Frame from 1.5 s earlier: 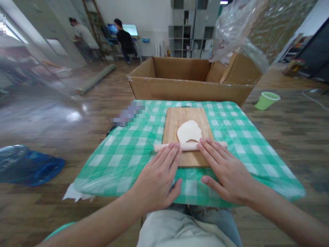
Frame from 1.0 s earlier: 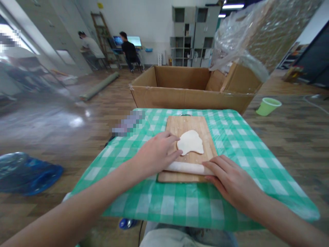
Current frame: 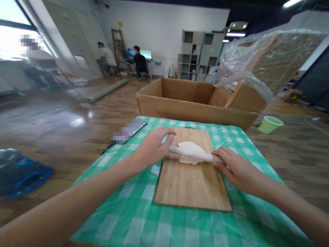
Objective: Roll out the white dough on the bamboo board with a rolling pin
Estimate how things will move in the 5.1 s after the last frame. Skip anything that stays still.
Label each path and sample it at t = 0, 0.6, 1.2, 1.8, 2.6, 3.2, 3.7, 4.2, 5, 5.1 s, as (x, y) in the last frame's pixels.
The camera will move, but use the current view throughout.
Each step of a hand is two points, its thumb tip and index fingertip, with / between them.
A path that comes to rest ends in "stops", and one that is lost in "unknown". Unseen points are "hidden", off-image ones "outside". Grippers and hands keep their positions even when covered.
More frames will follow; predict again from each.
pale wooden rolling pin: (195, 155) (195, 157) (197, 161) (194, 153) (197, 159) (197, 163) (193, 151) (193, 152) (198, 167) (198, 168)
left hand: (174, 135)/(177, 137) (191, 151)/(188, 140) (192, 161)/(189, 144) (191, 147)/(186, 137) (192, 162)/(192, 143) (192, 172)/(194, 149) (189, 142)/(187, 134) (191, 145)/(188, 134) (194, 187)/(196, 156) (194, 191)/(196, 159)
right hand: (216, 163)/(211, 160) (203, 152)/(198, 145) (205, 162)/(200, 147) (199, 144)/(194, 140) (203, 154)/(200, 142) (203, 162)/(200, 145) (196, 143)/(192, 137) (196, 148)/(194, 137) (199, 186)/(201, 154) (201, 191)/(201, 157)

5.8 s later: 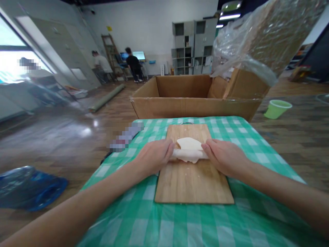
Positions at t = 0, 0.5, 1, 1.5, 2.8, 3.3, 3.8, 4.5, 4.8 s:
pale wooden rolling pin: (189, 154) (187, 153) (189, 157) (188, 160) (191, 154) (192, 159) (187, 141) (186, 142) (186, 144)
left hand: (174, 148)/(169, 154) (170, 147)/(169, 153) (173, 150)/(172, 155) (175, 160)/(172, 159) (184, 155)/(178, 155) (187, 166)/(182, 155) (178, 132)/(174, 132) (179, 137)/(178, 137) (178, 141)/(180, 136)
right hand: (203, 147)/(208, 154) (199, 144)/(202, 147) (197, 169)/(195, 147) (198, 179)/(195, 151) (196, 147)/(193, 136) (199, 164)/(197, 144) (186, 128)/(186, 124) (183, 134)/(185, 128) (182, 143)/(185, 130)

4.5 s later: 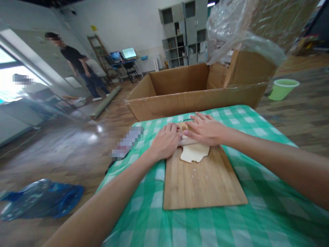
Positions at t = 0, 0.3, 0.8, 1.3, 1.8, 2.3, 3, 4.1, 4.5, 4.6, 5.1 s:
pale wooden rolling pin: (189, 140) (189, 143) (189, 149) (187, 136) (187, 142) (192, 151) (193, 157) (185, 136) (189, 144) (190, 145) (189, 156)
left hand: (181, 136)/(180, 136) (181, 141)/(182, 135) (182, 152)/(182, 137) (176, 133)/(177, 132) (179, 137)/(178, 127) (183, 154)/(183, 143) (189, 166)/(182, 150) (176, 130)/(177, 126) (174, 141)/(176, 137) (174, 143)/(176, 137) (175, 160)/(173, 144)
right hand: (185, 133)/(187, 125) (185, 143)/(187, 127) (188, 156)/(186, 137) (182, 123)/(182, 119) (183, 138)/(186, 131) (190, 155)/(191, 137) (195, 173)/(190, 145) (178, 132)/(182, 126) (176, 151)/(182, 129) (175, 161)/(182, 133) (173, 190)/(181, 150)

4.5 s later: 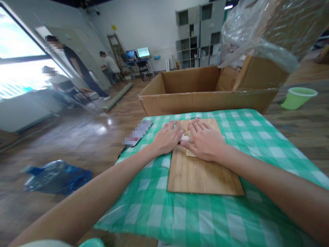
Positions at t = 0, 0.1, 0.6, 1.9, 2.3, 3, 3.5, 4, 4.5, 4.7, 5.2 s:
pale wooden rolling pin: (193, 140) (194, 141) (193, 150) (198, 143) (198, 149) (201, 156) (201, 140) (201, 131) (204, 139) (204, 142) (204, 146)
left hand: (180, 136)/(182, 133) (180, 137)/(182, 133) (179, 152)/(179, 138) (189, 143)/(185, 145) (193, 154)/(187, 151) (200, 169)/(188, 155) (193, 132)/(188, 131) (194, 125)/(190, 125) (203, 147)/(199, 133) (204, 156)/(199, 137) (204, 160)/(199, 139)
right hand: (181, 144)/(188, 125) (180, 152)/(188, 128) (177, 176)/(186, 143) (207, 135)/(212, 141) (209, 146)/(214, 147) (211, 165)/(216, 156) (208, 127)/(213, 129) (206, 121)/(207, 122) (213, 141)/(211, 128) (216, 150)/(213, 133) (214, 158)/(214, 137)

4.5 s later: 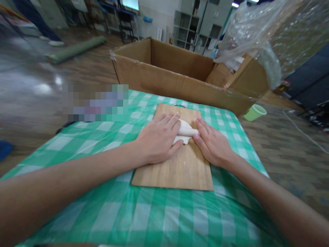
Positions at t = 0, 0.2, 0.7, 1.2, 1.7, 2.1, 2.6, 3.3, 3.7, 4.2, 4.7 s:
pale wooden rolling pin: (186, 132) (185, 135) (184, 138) (182, 123) (182, 118) (184, 119) (186, 130) (182, 126) (181, 119) (180, 116) (179, 121)
left hand: (183, 140)/(181, 123) (182, 150)/(182, 129) (182, 154)/(181, 130) (183, 115)/(179, 107) (182, 108)/(180, 109) (181, 111)/(178, 107) (180, 136)/(176, 117) (182, 128)/(175, 115) (180, 113)/(177, 109) (175, 109)/(174, 108) (176, 119)/(174, 111)
right hand: (195, 135)/(195, 121) (195, 145)/(196, 127) (192, 153)/(196, 132) (185, 116)/(189, 110) unknown

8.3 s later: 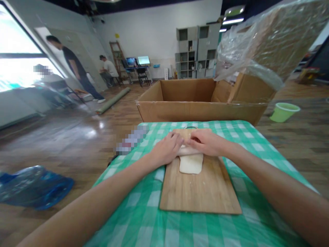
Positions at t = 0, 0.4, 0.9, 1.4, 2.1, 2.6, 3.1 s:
pale wooden rolling pin: (189, 150) (190, 151) (190, 157) (193, 170) (196, 164) (192, 166) (191, 173)
left hand: (180, 138)/(181, 138) (183, 145)/(184, 145) (186, 157)/(183, 146) (189, 191)/(186, 160) (187, 163)/(191, 148) (185, 168)/(192, 149) (177, 181)/(190, 157)
right hand: (187, 140)/(193, 144) (190, 141)/(191, 140) (192, 151)/(193, 143) (198, 189)/(200, 158) (192, 184)/(196, 152) (187, 196)/(193, 156) (182, 227)/(189, 170)

